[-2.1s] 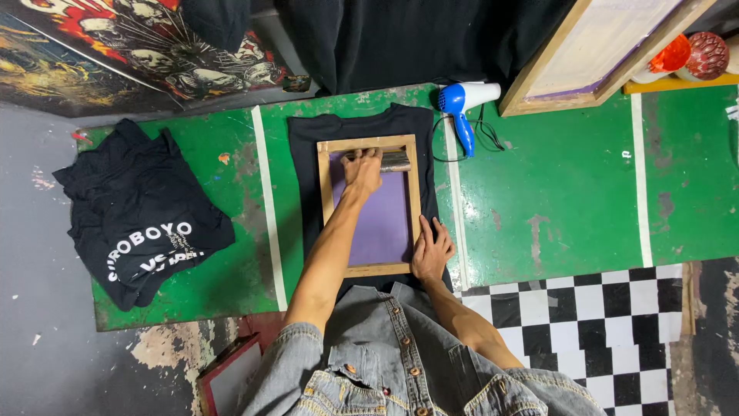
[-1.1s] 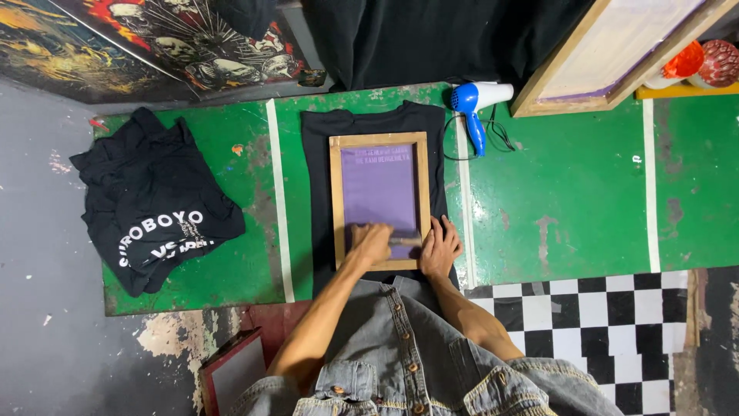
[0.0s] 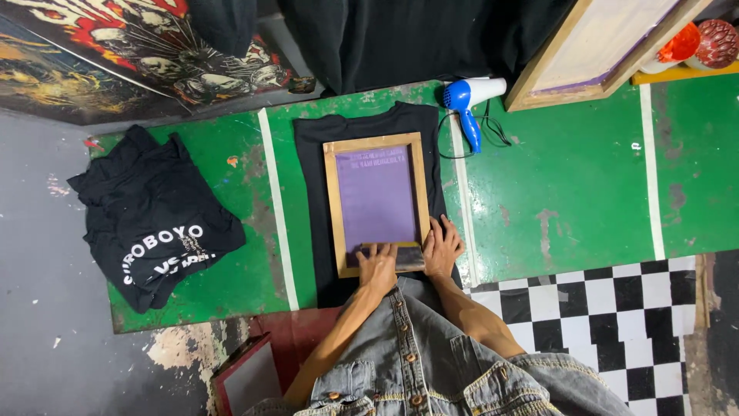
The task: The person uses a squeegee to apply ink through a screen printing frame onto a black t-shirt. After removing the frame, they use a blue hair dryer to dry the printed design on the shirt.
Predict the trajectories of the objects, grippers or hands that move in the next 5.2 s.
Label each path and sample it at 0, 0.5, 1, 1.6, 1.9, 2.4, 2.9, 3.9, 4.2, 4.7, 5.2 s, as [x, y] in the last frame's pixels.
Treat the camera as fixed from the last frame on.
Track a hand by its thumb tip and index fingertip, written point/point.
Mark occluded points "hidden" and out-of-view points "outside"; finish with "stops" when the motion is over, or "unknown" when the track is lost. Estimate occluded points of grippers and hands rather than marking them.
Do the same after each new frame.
squeegee with yellow blade: [393, 258] [388, 208] [390, 167] [391, 258] [390, 237] [388, 160] [389, 243] [371, 164] [369, 169] [362, 169] [362, 169]
left hand: [390, 273]/[393, 245] [386, 218]/[389, 208] [387, 182]/[386, 157] [387, 273]/[393, 249] [385, 247]/[390, 232] [381, 176]/[382, 152] [383, 259]/[389, 231] [362, 183]/[368, 153] [356, 202]/[368, 161] [373, 262]/[364, 254] [359, 268]/[364, 251]
right hand: [431, 232]/[430, 217] [432, 233]/[430, 218] [434, 232]/[432, 217] [432, 230]/[430, 217] [432, 230]/[430, 216] [433, 229]/[431, 216] [430, 229]/[428, 216] [431, 229]/[428, 216] [431, 228]/[429, 214] [429, 224]/[429, 208] [401, 270]/[413, 244]

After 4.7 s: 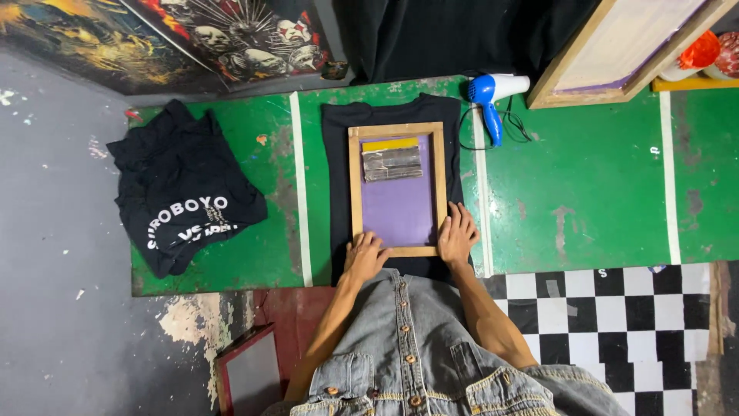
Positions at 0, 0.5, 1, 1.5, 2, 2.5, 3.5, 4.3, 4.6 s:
wooden printing frame with purple mesh: [397, 190] [397, 190] [397, 190] [394, 190] [393, 192] [395, 188] [396, 192] [407, 196] [455, 191]
left hand: [391, 253]/[382, 245] [375, 259]/[381, 243] [373, 253]/[375, 242] [366, 258]/[374, 242] [365, 255]/[369, 238] [370, 250]/[376, 236] [363, 211]/[343, 196] [368, 216]/[356, 212] [407, 214]/[389, 208]
right hand: [449, 218]/[449, 203] [418, 262]/[431, 239] [429, 257]/[429, 244] [431, 262]/[431, 244] [432, 252]/[432, 232] [431, 242]/[445, 225] [430, 217]/[448, 202] [448, 215]/[459, 209] [490, 212]/[502, 210]

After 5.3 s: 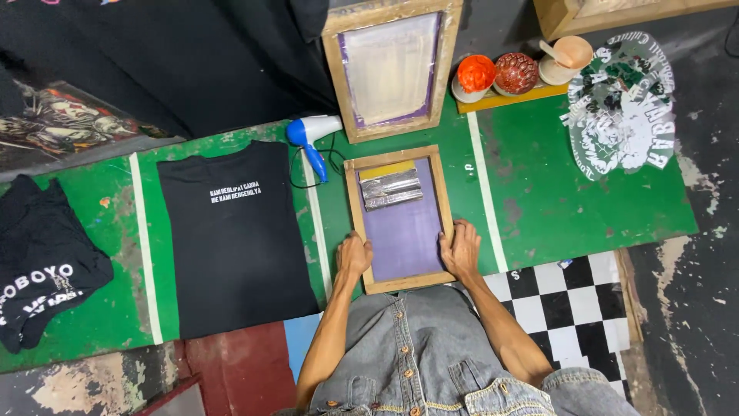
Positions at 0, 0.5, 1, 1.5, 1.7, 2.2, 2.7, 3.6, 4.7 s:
blue and white hair dryer: [306, 136] [306, 136] [306, 136] [306, 136] [306, 136] [308, 139] [297, 133] [270, 240] [237, 221]
left hand: [368, 242]/[354, 238] [371, 237]/[358, 236] [376, 240]/[356, 240] [358, 255]/[357, 254] [347, 256]/[348, 269] [305, 282]/[308, 278] [285, 274]/[290, 270] [314, 257]/[313, 244] [274, 241]/[269, 218]
right hand: [440, 234]/[452, 231] [440, 231]/[452, 229] [438, 233]/[454, 223] [393, 245]/[400, 241] [365, 210]/[374, 218] [329, 190]/[342, 163] [336, 173]/[344, 171] [303, 261]/[305, 248] [276, 242]/[288, 245]

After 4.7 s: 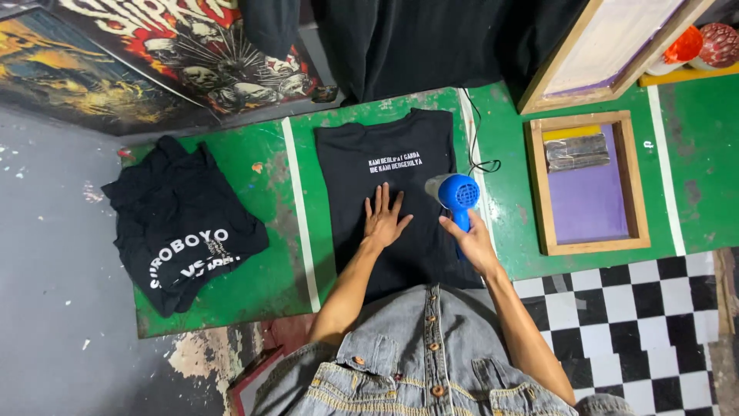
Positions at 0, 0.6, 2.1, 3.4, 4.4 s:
blue and white hair dryer: [456, 195] [442, 186] [479, 164] [403, 191] [419, 195]
left hand: [411, 216]/[400, 192] [416, 208]/[409, 184] [409, 192]/[401, 172] [422, 204]/[424, 179] [427, 200]/[426, 178]
right hand: [441, 217]/[450, 221] [434, 215]/[443, 223] [462, 194]/[464, 201] [402, 220]/[412, 220] [414, 221]/[424, 223]

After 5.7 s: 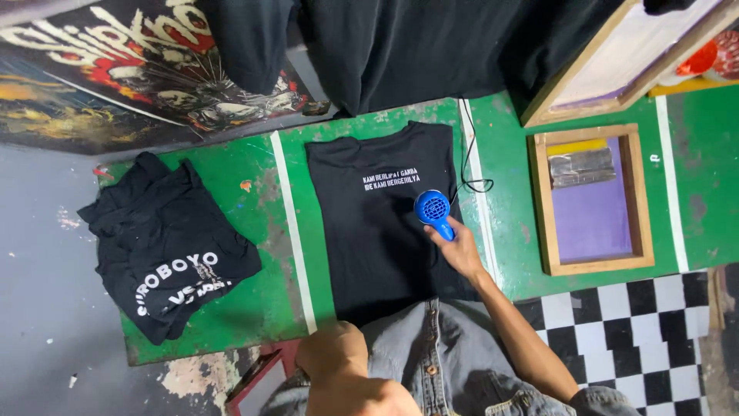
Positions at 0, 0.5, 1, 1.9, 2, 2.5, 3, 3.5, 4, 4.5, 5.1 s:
blue and white hair dryer: [432, 209] [431, 208] [430, 211] [413, 210] [412, 212] [485, 197] [381, 241] [500, 190] [376, 218] [465, 201] [414, 218]
right hand: [419, 228]/[433, 235] [422, 228]/[435, 235] [422, 231]/[435, 238] [409, 231]/[421, 234] [406, 232]/[419, 235] [469, 213]/[475, 226] [382, 260]/[392, 257] [479, 202]/[481, 215] [376, 240]/[379, 232] [454, 214]/[456, 223] [410, 236]/[416, 237]

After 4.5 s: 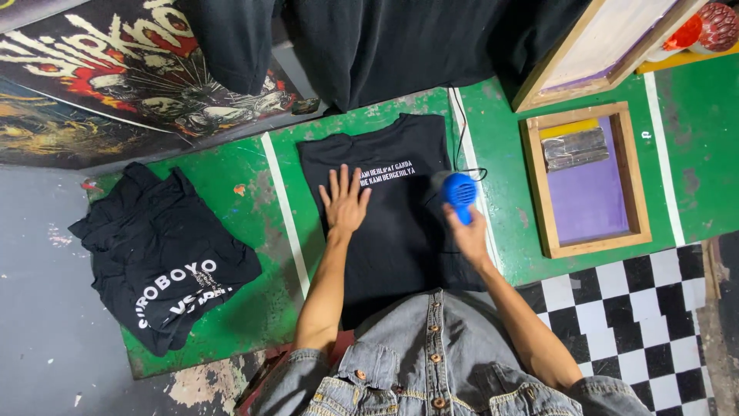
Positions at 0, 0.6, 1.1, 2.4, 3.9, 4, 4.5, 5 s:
blue and white hair dryer: [457, 192] [409, 212] [460, 187] [463, 186] [362, 222] [348, 231] [454, 175] [424, 190]
left hand: [368, 191]/[358, 170] [431, 202]/[424, 176] [390, 183]/[380, 161] [419, 189]/[404, 162] [420, 207]/[410, 180] [425, 208]/[416, 182] [366, 190]/[352, 169] [404, 195]/[390, 174]
right hand: [447, 205]/[450, 214] [405, 230]/[412, 231] [447, 200]/[452, 211] [448, 200]/[455, 212] [368, 242]/[371, 233] [356, 250]/[363, 244] [447, 194]/[448, 193] [415, 209]/[421, 212]

